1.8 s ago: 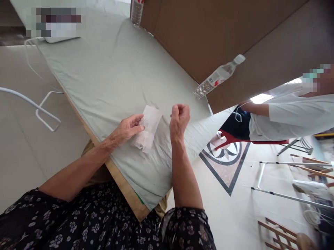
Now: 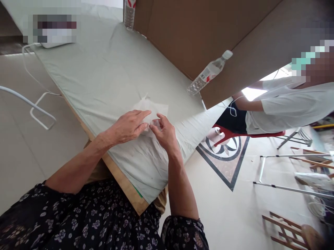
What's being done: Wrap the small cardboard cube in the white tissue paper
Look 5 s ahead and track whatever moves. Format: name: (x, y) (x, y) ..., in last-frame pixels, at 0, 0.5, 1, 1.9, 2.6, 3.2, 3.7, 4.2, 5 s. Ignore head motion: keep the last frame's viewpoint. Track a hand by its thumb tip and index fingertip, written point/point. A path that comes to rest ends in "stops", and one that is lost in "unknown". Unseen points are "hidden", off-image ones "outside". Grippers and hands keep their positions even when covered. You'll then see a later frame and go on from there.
small cardboard cube with red print: (144, 126) (144, 126) (166, 121) (177, 125) (177, 125) (143, 129) stops
white tissue paper: (151, 117) (147, 121) (146, 126) (143, 124) (143, 124) (143, 124) (143, 124) (143, 124) (145, 118)
left hand: (146, 123)/(151, 114) (134, 135)/(135, 126) (134, 140)/(132, 129) (130, 140)/(130, 128) (134, 142)/(139, 126) (134, 143)/(139, 121) (134, 142)/(139, 121) (131, 151)/(137, 129) (144, 125)/(138, 127)
right hand: (150, 123)/(154, 113) (146, 146)/(141, 143) (163, 126)/(169, 115) (143, 144)/(147, 127) (175, 128)/(183, 120) (142, 135)/(142, 121) (142, 135)/(143, 119) (146, 149)/(141, 148) (148, 125)/(149, 128)

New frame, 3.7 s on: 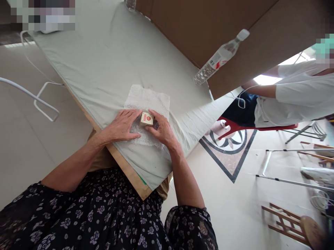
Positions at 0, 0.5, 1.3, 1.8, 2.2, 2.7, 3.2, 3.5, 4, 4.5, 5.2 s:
white tissue paper: (147, 115) (147, 115) (149, 108) (151, 110) (151, 110) (146, 110) (150, 109) (156, 110) (158, 116) (158, 114) (154, 111)
left hand: (138, 134)/(143, 112) (135, 142)/(141, 120) (148, 116)/(142, 118) (147, 117)/(144, 119) (142, 117)/(141, 112) (130, 114)/(123, 106) (135, 115)/(131, 117) (143, 121)/(148, 121) (147, 122)/(149, 120) (148, 122)/(150, 120) (147, 125)/(151, 114)
right hand: (146, 127)/(147, 110) (150, 140)/(146, 140) (153, 115)/(153, 119) (154, 116)/(154, 117) (145, 125)/(143, 121) (140, 124)/(141, 120) (140, 123)/(140, 115) (145, 127)/(144, 110) (170, 128)/(175, 123) (160, 121)/(171, 110) (154, 124)/(158, 105)

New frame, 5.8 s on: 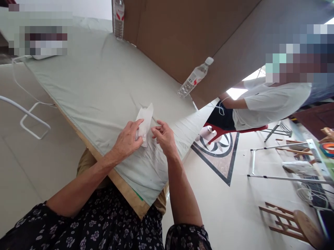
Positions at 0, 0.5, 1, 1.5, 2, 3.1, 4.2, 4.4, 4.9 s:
white tissue paper: (145, 122) (143, 122) (143, 122) (142, 132) (139, 140) (140, 135) stops
left hand: (138, 137)/(142, 120) (139, 137)/(143, 129) (138, 137)/(143, 131) (137, 136)/(137, 125) (135, 137)/(138, 133) (141, 137)/(140, 121) (143, 134)/(138, 119) (140, 132)/(137, 119) (140, 134)/(136, 118)
right hand: (150, 128)/(153, 120) (141, 120)/(143, 122) (141, 117)/(141, 119) (140, 129)/(139, 130) (141, 143)/(136, 133) (140, 136)/(140, 131) (141, 130)/(142, 121) (139, 137)/(141, 124) (144, 125)/(143, 120)

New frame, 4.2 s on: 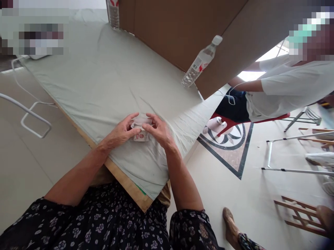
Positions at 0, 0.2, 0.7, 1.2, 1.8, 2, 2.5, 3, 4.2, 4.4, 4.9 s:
small cardboard cube with red print: (140, 136) (139, 134) (140, 132) (138, 131) (140, 130) (139, 129) (136, 129) stops
white tissue paper: (141, 129) (139, 128) (140, 128) (136, 130) (139, 130) (137, 130) (134, 130) (132, 132) (133, 123) stops
left hand: (143, 129)/(139, 113) (141, 127)/(138, 113) (140, 128)/(137, 112) (140, 125)/(138, 113) (138, 123)/(138, 113) (138, 123)/(137, 113) (130, 124)/(128, 111) (132, 127)/(130, 111) (141, 135)/(135, 109) (139, 132)/(136, 114) (138, 129)/(138, 121)
right hand: (141, 125)/(143, 115) (139, 131)/(142, 118) (144, 119)/(143, 114) (142, 126)/(139, 129) (141, 137)/(147, 117) (136, 136)/(138, 119) (141, 134)/(150, 116) (154, 131)/(151, 129) (151, 93)/(149, 97) (154, 87)/(152, 91) (137, 119)/(140, 117)

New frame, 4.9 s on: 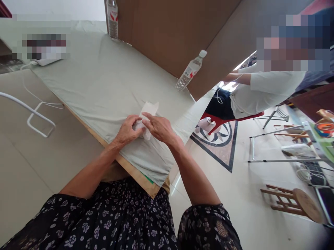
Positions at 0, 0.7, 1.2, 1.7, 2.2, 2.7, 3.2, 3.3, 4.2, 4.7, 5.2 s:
small cardboard cube with red print: (142, 127) (143, 128) (143, 128) (143, 128) (177, 118) (177, 118) (177, 118) (175, 119) (140, 125) stops
white tissue paper: (147, 118) (146, 121) (155, 116) (151, 119) (151, 119) (151, 119) (146, 120) (146, 120) (142, 120) (142, 120) (140, 115)
left hand: (143, 128)/(142, 121) (121, 121)/(123, 117) (142, 123)/(144, 116) (135, 143)/(137, 128) (138, 135)/(136, 120) (132, 138)/(130, 121) (138, 136)/(138, 122) (138, 137)/(137, 121) (138, 138)/(136, 116) (134, 141)/(135, 122) (136, 129)/(135, 129)
right hand: (143, 119)/(144, 117) (159, 125)/(156, 124) (151, 131)/(146, 130) (141, 137)/(140, 124) (174, 120)/(180, 111) (136, 135)/(138, 121) (153, 126)/(153, 118) (166, 121)/(171, 113) (138, 130)/(137, 118) (144, 149)/(141, 140) (146, 127)/(145, 129)

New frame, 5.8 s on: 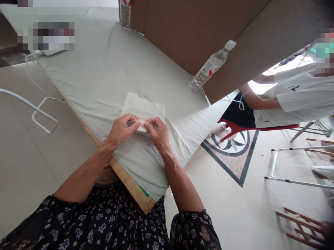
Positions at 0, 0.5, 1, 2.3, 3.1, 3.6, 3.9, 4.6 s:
white tissue paper: (143, 113) (143, 114) (143, 114) (149, 114) (151, 119) (150, 117) (150, 116) (145, 113)
left hand: (142, 123)/(137, 124) (141, 122)/(138, 123) (126, 121)/(124, 116) (133, 129)/(141, 126) (140, 127)/(144, 129) (138, 129)/(146, 129) (139, 129)/(146, 129) (140, 129)/(147, 115)
right hand: (145, 122)/(146, 125) (143, 132)/(141, 129) (136, 130)/(137, 127) (146, 132)/(140, 127) (153, 126)/(166, 117) (153, 127)/(164, 113) (153, 124)/(162, 112) (144, 124)/(151, 111)

